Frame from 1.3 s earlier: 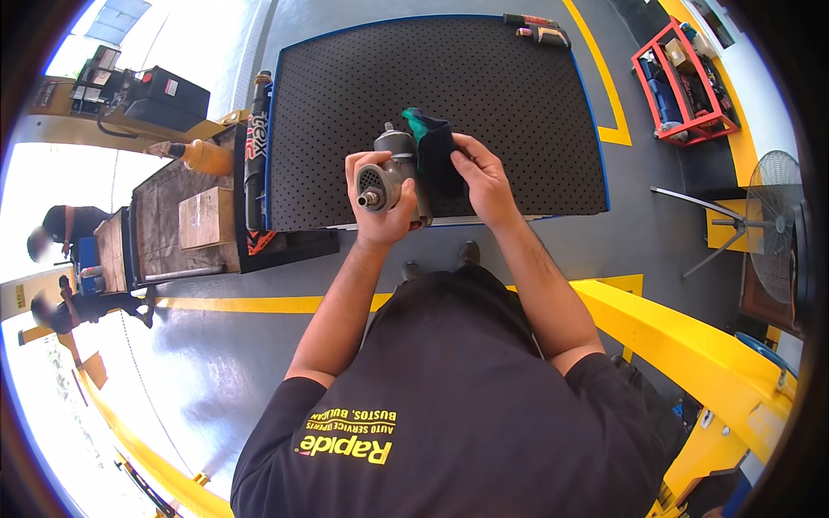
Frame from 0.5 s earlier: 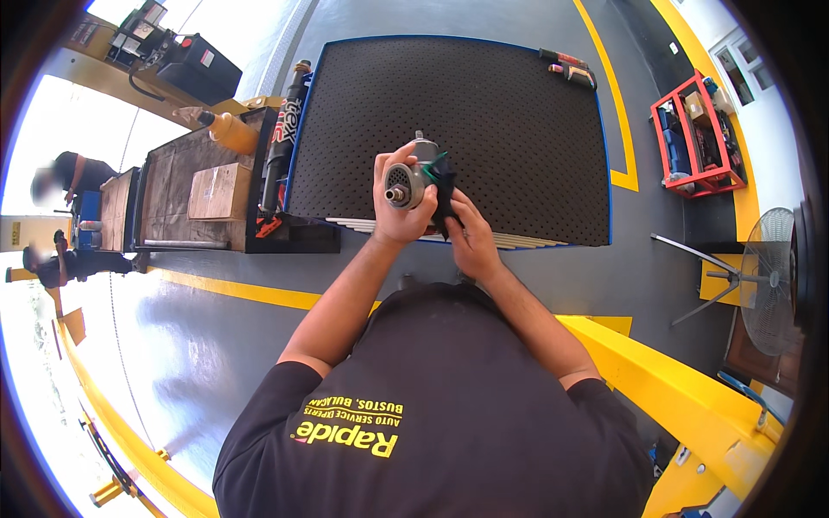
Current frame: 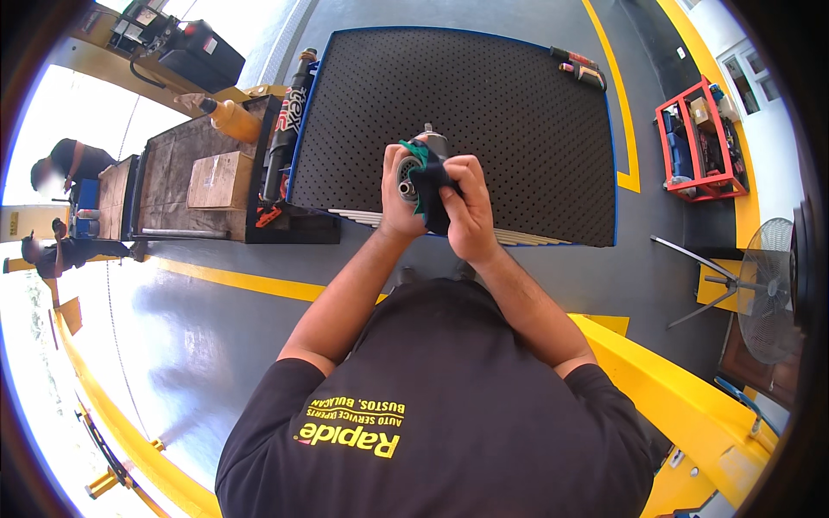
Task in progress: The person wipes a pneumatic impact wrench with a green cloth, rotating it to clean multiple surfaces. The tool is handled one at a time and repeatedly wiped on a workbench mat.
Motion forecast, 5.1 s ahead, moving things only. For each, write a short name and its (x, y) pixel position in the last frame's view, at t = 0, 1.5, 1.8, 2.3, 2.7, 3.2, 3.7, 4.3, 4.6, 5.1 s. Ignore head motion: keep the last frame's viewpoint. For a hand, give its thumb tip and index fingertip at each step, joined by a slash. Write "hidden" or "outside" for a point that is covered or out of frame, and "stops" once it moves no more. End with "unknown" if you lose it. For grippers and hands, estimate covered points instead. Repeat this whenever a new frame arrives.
gray pneumatic impact wrench: (421, 162) (427, 165) (435, 149) (412, 155) (409, 157) (383, 151) (432, 152) (439, 153) (437, 158) (439, 165)
green and navy cloth: (431, 185) (460, 197) (447, 150) (435, 137) (427, 132) (407, 156) (457, 159) (453, 215) (478, 219) (436, 229)
left hand: (448, 189)/(438, 152) (441, 164)/(430, 136) (446, 167)/(433, 141) (416, 154)/(407, 132) (418, 151)/(410, 132) (370, 148)/(370, 136) (441, 164)/(427, 136) (457, 172)/(443, 148) (448, 180)/(420, 131) (398, 170)/(408, 171)
right hand: (447, 193)/(433, 176) (463, 185)/(457, 162) (452, 169)/(450, 143) (427, 168)/(427, 148) (428, 151)/(431, 135) (405, 178)/(406, 157) (447, 178)/(443, 165) (458, 219)/(454, 205) (508, 208)/(497, 191) (467, 209)/(455, 192)

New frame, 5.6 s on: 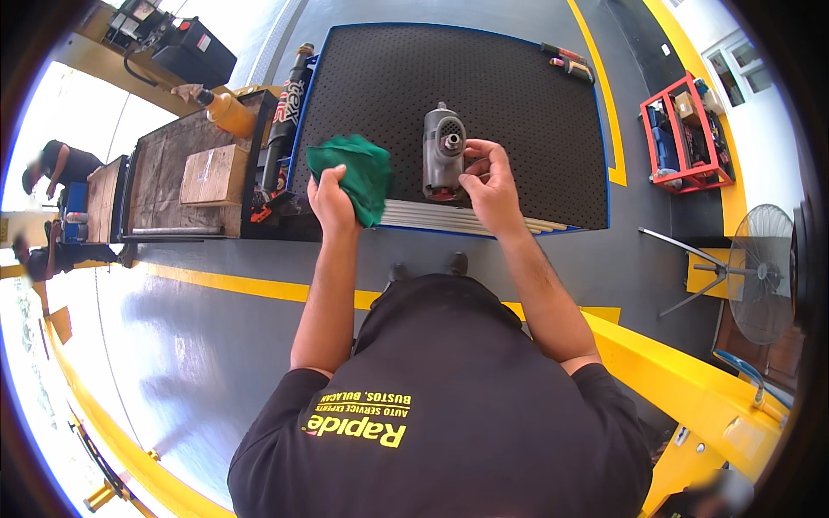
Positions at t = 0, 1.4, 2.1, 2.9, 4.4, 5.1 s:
gray pneumatic impact wrench: (444, 154) (465, 151) (471, 148) (470, 158) (469, 140) (457, 141)
green and navy cloth: (354, 172) (452, 119) (455, 138) (487, 137) (451, 140) (456, 172)
left hand: (353, 164)/(350, 157) (446, 111)/(435, 109) (447, 136)/(436, 141) (491, 127)/(480, 123) (459, 129)/(472, 123) (445, 153)/(464, 137)
right hand: (461, 180)/(466, 145) (452, 153)/(470, 139) (459, 152)/(477, 131) (478, 143)/(502, 120) (414, 196)/(447, 134) (424, 184)/(446, 136)

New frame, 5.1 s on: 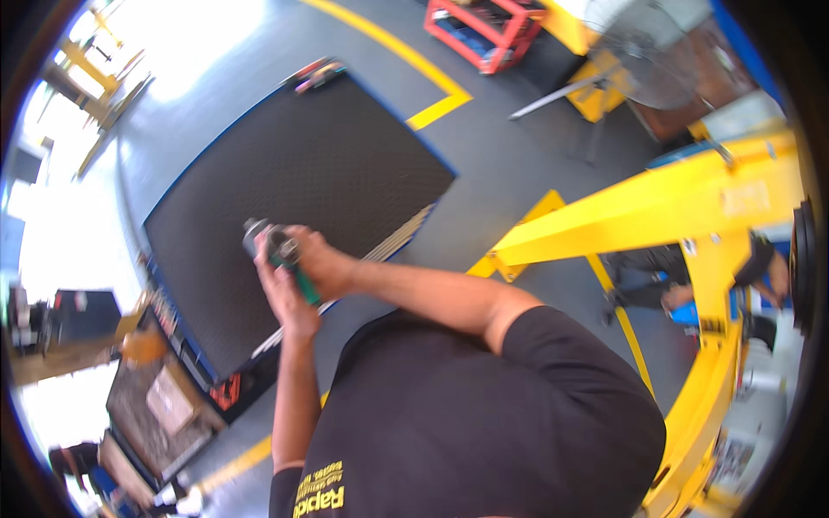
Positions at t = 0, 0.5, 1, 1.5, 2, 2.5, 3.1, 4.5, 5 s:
gray pneumatic impact wrench: (275, 249) (298, 240) (310, 225) (316, 215) (304, 231) (308, 222) (316, 211) (308, 225) (303, 223)
green and navy cloth: (295, 272) (280, 254) (304, 233) (309, 219) (293, 249) (296, 245) (307, 239) (296, 253) (307, 250)
left hand: (272, 271)/(278, 238) (270, 248)/(261, 217) (301, 220)/(295, 200) (300, 214)/(296, 198) (287, 251)/(270, 225) (288, 242)/(274, 228) (325, 251)/(298, 206) (256, 220)/(268, 217) (318, 238)/(292, 220)
right hand: (291, 292)/(270, 246) (305, 301)/(277, 238) (311, 296)/(287, 243) (308, 292)/(289, 239) (307, 294)/(284, 220) (305, 295)/(281, 230) (309, 296)/(288, 256) (300, 294)/(278, 238) (308, 303)/(279, 257)

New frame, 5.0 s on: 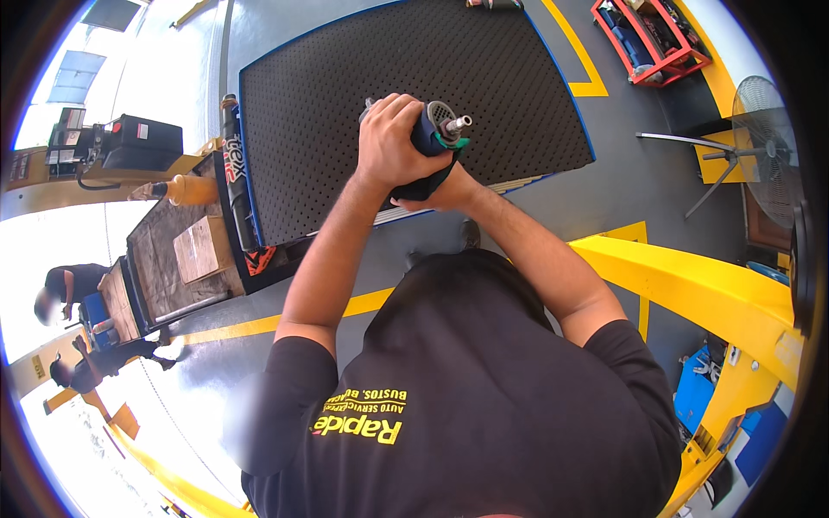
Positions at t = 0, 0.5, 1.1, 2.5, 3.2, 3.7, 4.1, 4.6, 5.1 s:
gray pneumatic impact wrench: (431, 126) (435, 124) (430, 126) (419, 142) (431, 137) (426, 128) (421, 138) (424, 133) (427, 127)
green and navy cloth: (429, 153) (443, 154) (426, 153) (393, 151) (405, 137) (419, 153) (402, 104) (406, 142) (410, 175)
left hand: (445, 146)/(426, 116) (476, 151)/(422, 107) (447, 161)/(436, 130) (399, 134)/(356, 130) (403, 131)/(390, 121) (417, 156)/(405, 146) (394, 102)/(377, 99) (404, 141)/(392, 131) (422, 156)/(401, 147)
right hand: (399, 205)/(390, 147) (401, 203)/(394, 156) (397, 205)/(393, 143) (405, 193)/(410, 116) (408, 191)/(415, 112) (408, 184)/(421, 106) (430, 173)/(419, 108) (419, 179)/(415, 109) (434, 144)/(418, 110)

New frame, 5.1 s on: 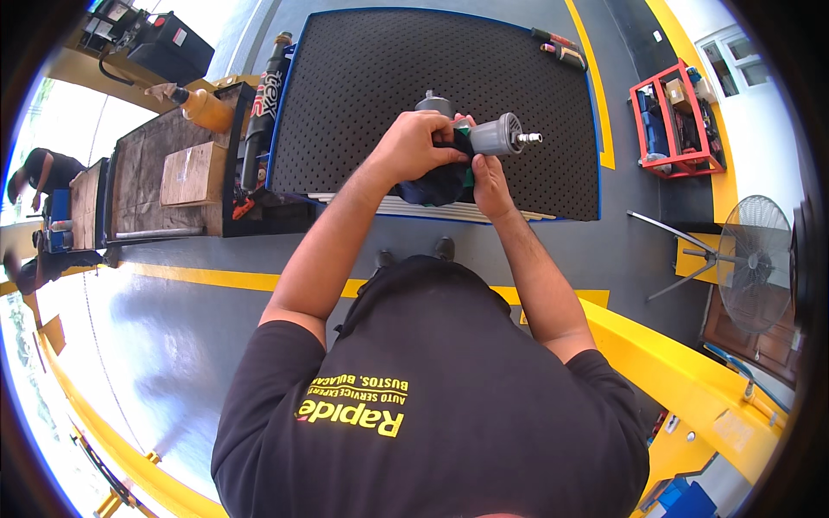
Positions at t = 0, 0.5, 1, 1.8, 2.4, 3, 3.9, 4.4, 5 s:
gray pneumatic impact wrench: (471, 136) (465, 145) (466, 141) (469, 142) (480, 143) (491, 139) (483, 137) (491, 141) (479, 135)
green and navy cloth: (440, 172) (434, 134) (439, 162) (406, 88) (460, 114) (474, 148) (454, 118) (468, 110) (426, 174)
left hand: (458, 159)/(442, 144) (448, 104)/(427, 103) (436, 147)/(423, 138) (392, 54)/(404, 60) (463, 126)/(464, 102) (472, 167)/(468, 126) (462, 145)/(452, 112) (467, 140)/(467, 114) (398, 173)/(401, 159)
right hand: (474, 153)/(467, 119) (490, 149)/(471, 120) (509, 143)/(474, 120) (496, 144)/(476, 123) (495, 145)/(480, 129) (501, 146)/(480, 129) (481, 143)/(479, 124) (494, 134)/(490, 123) (497, 134)/(489, 125)

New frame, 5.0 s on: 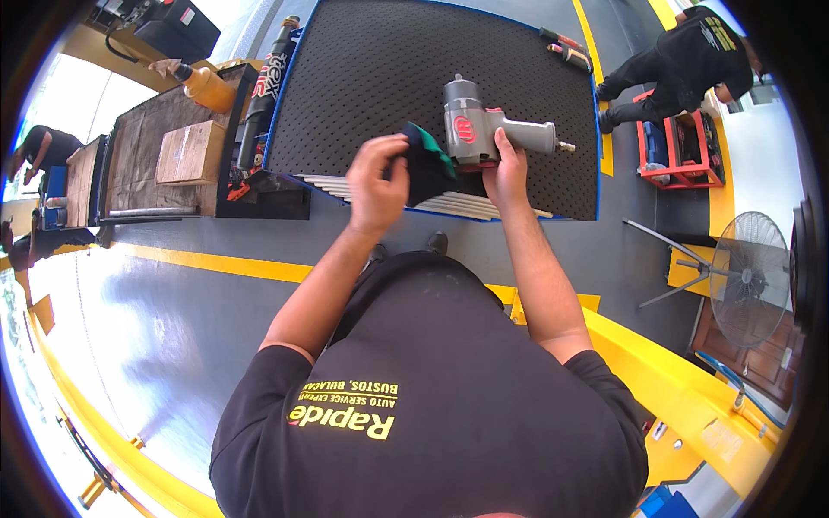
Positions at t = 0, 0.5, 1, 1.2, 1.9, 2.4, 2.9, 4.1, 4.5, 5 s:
green and navy cloth: (427, 163) (477, 155) (469, 155) (477, 152) (470, 135) (462, 147) (445, 128) (417, 133) (435, 150) (477, 142)
left hand: (399, 160)/(403, 146) (474, 142)/(471, 130) (465, 142)/(471, 125) (472, 137)/(473, 126) (464, 141)/(453, 116) (461, 143)/(453, 113) (434, 106)/(429, 102) (405, 115)/(409, 107) (430, 131)/(427, 122) (465, 147)/(467, 136)
right hand: (501, 128)/(493, 119) (497, 128)/(494, 122) (495, 127)/(492, 121) (499, 128)/(494, 121) (499, 130)/(496, 121) (496, 130)/(493, 120) (497, 127)/(494, 119) (508, 140)/(502, 131) (492, 129)/(485, 119) (485, 127)/(473, 114)

